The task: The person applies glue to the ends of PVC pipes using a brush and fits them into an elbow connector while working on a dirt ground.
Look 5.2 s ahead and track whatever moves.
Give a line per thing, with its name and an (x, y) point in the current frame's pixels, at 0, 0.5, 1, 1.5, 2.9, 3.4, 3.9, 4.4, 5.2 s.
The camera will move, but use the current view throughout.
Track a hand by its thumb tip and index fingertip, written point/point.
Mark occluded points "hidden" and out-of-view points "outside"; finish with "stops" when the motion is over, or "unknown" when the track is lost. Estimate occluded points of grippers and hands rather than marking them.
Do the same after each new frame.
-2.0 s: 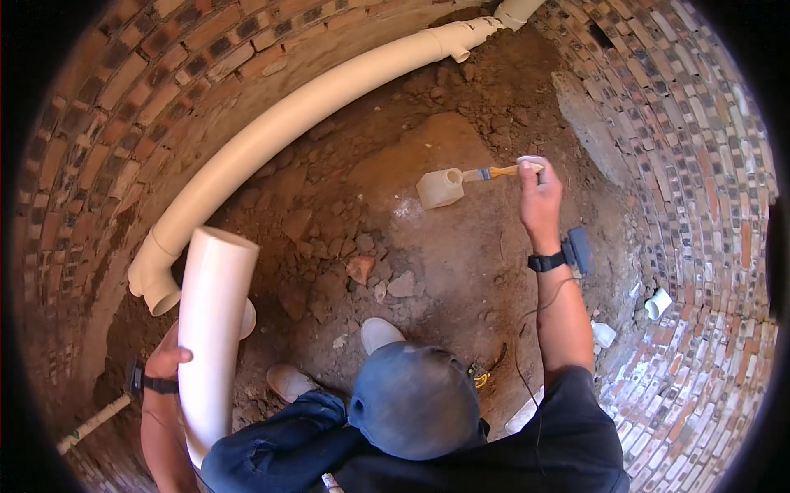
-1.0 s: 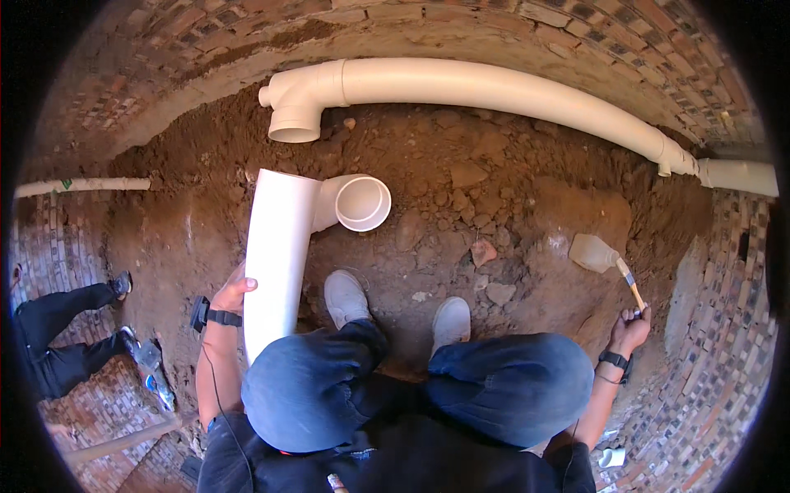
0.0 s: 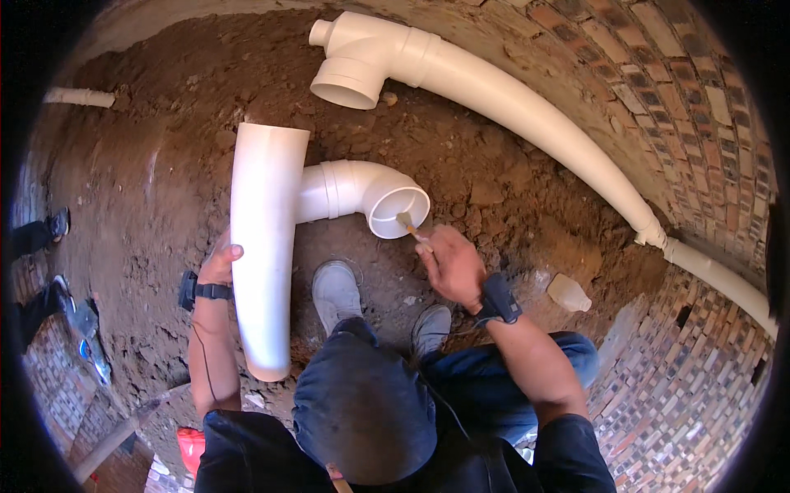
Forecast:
straight white PVC pipe: (263, 246) (278, 259) (302, 259) (295, 271) (296, 250) (301, 251) (302, 250) (304, 249) (309, 244)
small brush with orange handle: (413, 230) (410, 241) (446, 211) (430, 240) (438, 226) (418, 246) (417, 240) (416, 241) (459, 246)
left hand: (242, 244)/(266, 212) (256, 256)/(284, 224) (281, 267)/(306, 233) (277, 283)/(294, 240) (275, 271)/(296, 250) (282, 271)/(301, 248) unknown
right hand: (423, 245)/(423, 235) (415, 256)/(415, 242) (459, 217)/(459, 208) (439, 249)/(444, 251) (447, 242)/(451, 241) (429, 257)/(424, 256) (428, 252)/(421, 256) (428, 247)/(423, 251) (480, 260)/(477, 257)

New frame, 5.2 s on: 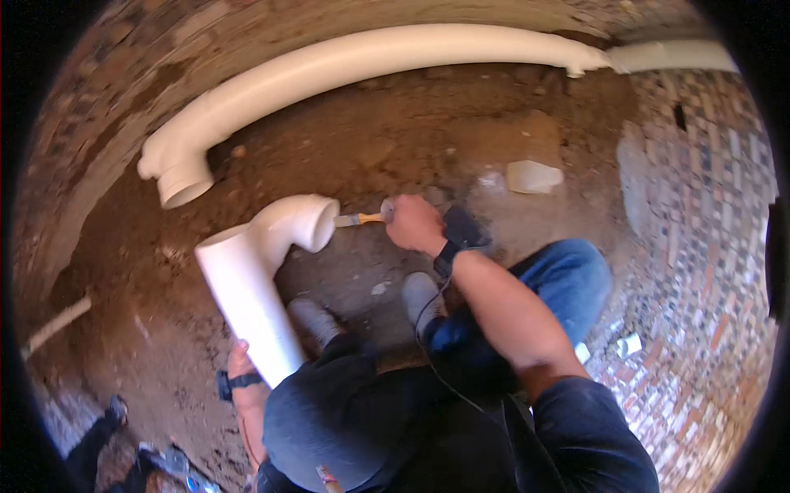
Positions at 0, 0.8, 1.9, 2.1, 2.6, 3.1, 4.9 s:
straight white PVC pipe: (251, 308) (192, 329) (164, 231) (214, 218) (471, 110) (457, 176) (363, 126)
white PVC elbow connector: (289, 219) (289, 219) (289, 219) (289, 219) (272, 231) (279, 231) (280, 234)
small brush with orange handle: (363, 218) (579, 171) hidden hidden hidden hidden hidden
left hand: (241, 339)/(257, 314) (196, 359)/(207, 336) (99, 285)/(121, 197) (128, 254)/(164, 178) (265, 288)/(253, 284) (237, 270)/(245, 269) (233, 271)/(242, 269)
right hand: (391, 216)/(390, 213) (593, 171)/(593, 163) (425, 311)/(410, 277) (474, 297)/(457, 228) (700, 256)/(686, 209) (691, 247)/(680, 203) (596, 38)/outside

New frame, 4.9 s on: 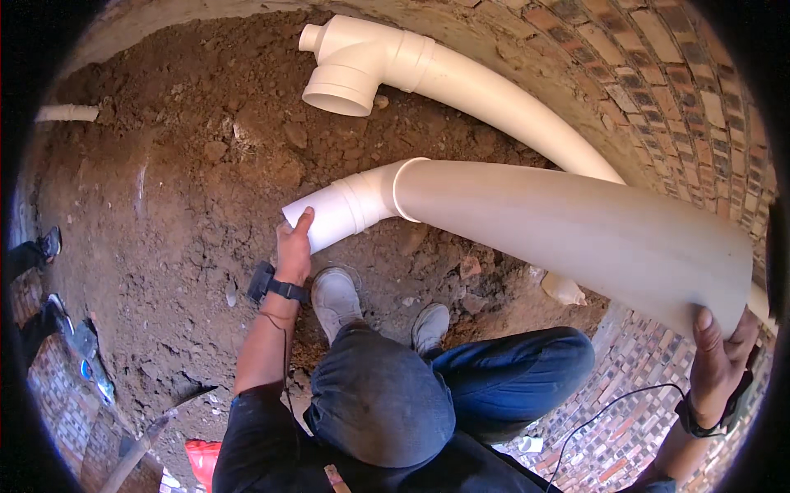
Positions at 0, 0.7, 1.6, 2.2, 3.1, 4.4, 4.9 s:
straight white PVC pipe: (580, 230) (569, 245) (554, 234) (586, 241) (570, 335) outside (283, 456)
white PVC elbow connector: (360, 201) (364, 200) (364, 203) (354, 200) (485, 336) hidden (419, 359)
left hand: (310, 206)/(313, 208) (316, 211)/(314, 219) (314, 214)/(307, 227) (309, 196)/(305, 205) (388, 286)/(382, 246) outside unknown
right hand: (701, 315)/(716, 284) (669, 359)/(687, 303) (641, 314)/(636, 293) (624, 290)/(624, 265) (623, 341)/(601, 326) outside/(506, 474) outside/(322, 468)

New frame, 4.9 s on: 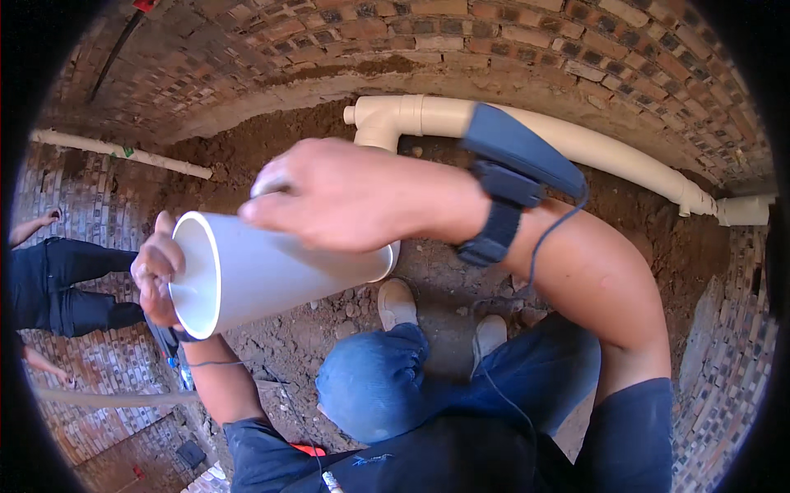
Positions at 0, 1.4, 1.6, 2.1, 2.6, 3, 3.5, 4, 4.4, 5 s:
straight white PVC pipe: (278, 269) (287, 331) (276, 321) (280, 331) (287, 351) (237, 387) (250, 300) (261, 279) (258, 273) (245, 260)
white PVC elbow connector: (388, 259) (379, 222) (375, 216) (376, 227) (383, 246) (349, 263) (368, 216) (382, 220) (383, 219) (370, 229)
left hand: (157, 283)/(172, 280) (315, 267)/(316, 262) (309, 266)/(313, 260) (296, 300)/(312, 291) (300, 326)/(318, 319) (352, 229)/(360, 220) (115, 367)/(132, 324) (183, 322)/(155, 304) (188, 308)/(162, 272) (156, 282)/(142, 244)
right hand: (259, 214)/(279, 210) (390, 192)/(401, 187) (387, 192)/(399, 186) (382, 190)/(390, 198) (392, 222)/(400, 215) (350, 223)/(359, 230) (392, 193)/(396, 206) (398, 199)/(402, 207) (411, 210)/(417, 206) (654, 280)/(664, 267)

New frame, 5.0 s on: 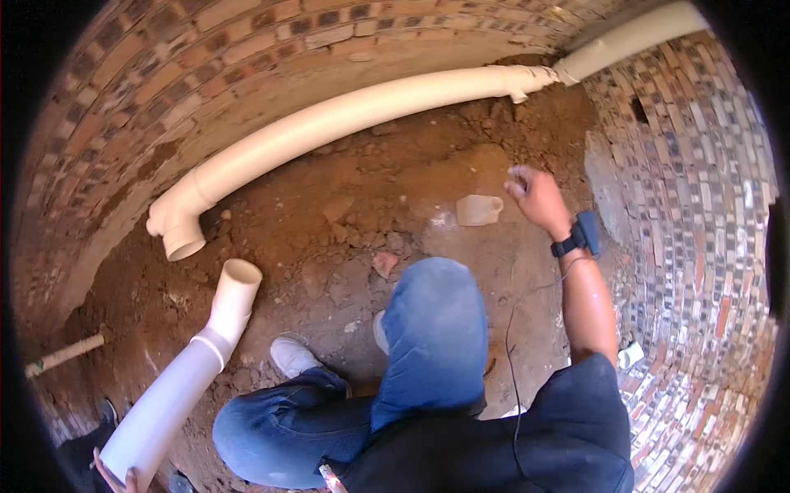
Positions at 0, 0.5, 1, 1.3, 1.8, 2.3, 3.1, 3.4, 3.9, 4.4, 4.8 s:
straight white PVC pipe: (163, 407) (170, 412) (175, 420) (175, 416) (192, 435) (192, 432) (182, 424) (182, 427) (179, 422) (176, 427) (180, 429)
small brush with orange handle: hidden hidden hidden hidden (286, 198) (282, 197) (267, 189) (266, 186) (265, 184) (223, 260) (230, 271)
translucent plastic glue bottle: (479, 211) (482, 213) (472, 211) (357, 200) (279, 207) (276, 207) (254, 214) stops
left hand: (124, 468)/(97, 445) (135, 476)/(110, 456) (138, 480)/(114, 463) (140, 478)/(117, 462) outside outside/(142, 492) (146, 487)/(126, 476) (146, 486)/(125, 475) (143, 484)/(125, 474) (147, 488)/(123, 478) outside/(142, 492)
right hand: (507, 188)/(512, 168) (489, 231)/(496, 196) (478, 222)/(482, 199) (373, 209)/(364, 179) (285, 217)/(284, 194) (284, 215)/(283, 180) (264, 173)/(274, 173) (267, 166)/(275, 168) (270, 158)/(275, 160) (216, 236)/(220, 234) (227, 251)/(231, 248)

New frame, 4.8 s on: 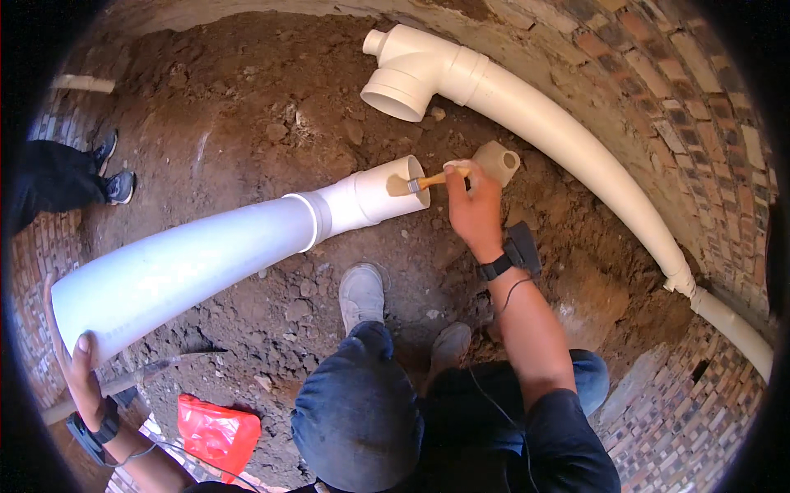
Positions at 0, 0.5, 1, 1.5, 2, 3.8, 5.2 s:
straight white PVC pipe: (179, 265) (183, 250) (182, 240) (181, 235) hidden (181, 233) (167, 271)
small brush with orange handle: (426, 181) (435, 203) (456, 199) (448, 174) (445, 167) (456, 186) (529, 172)
left hand: (84, 340)/(70, 303) (70, 301)/(54, 252) (70, 295)/(57, 242) (77, 297)/(53, 231) unknown
right hand: (450, 165)/(450, 164) (463, 200)/(461, 198) (483, 194)/(477, 195) (474, 159)/(468, 163) (464, 145)/(464, 150) (476, 173)/(470, 177) (557, 174)/(553, 172)

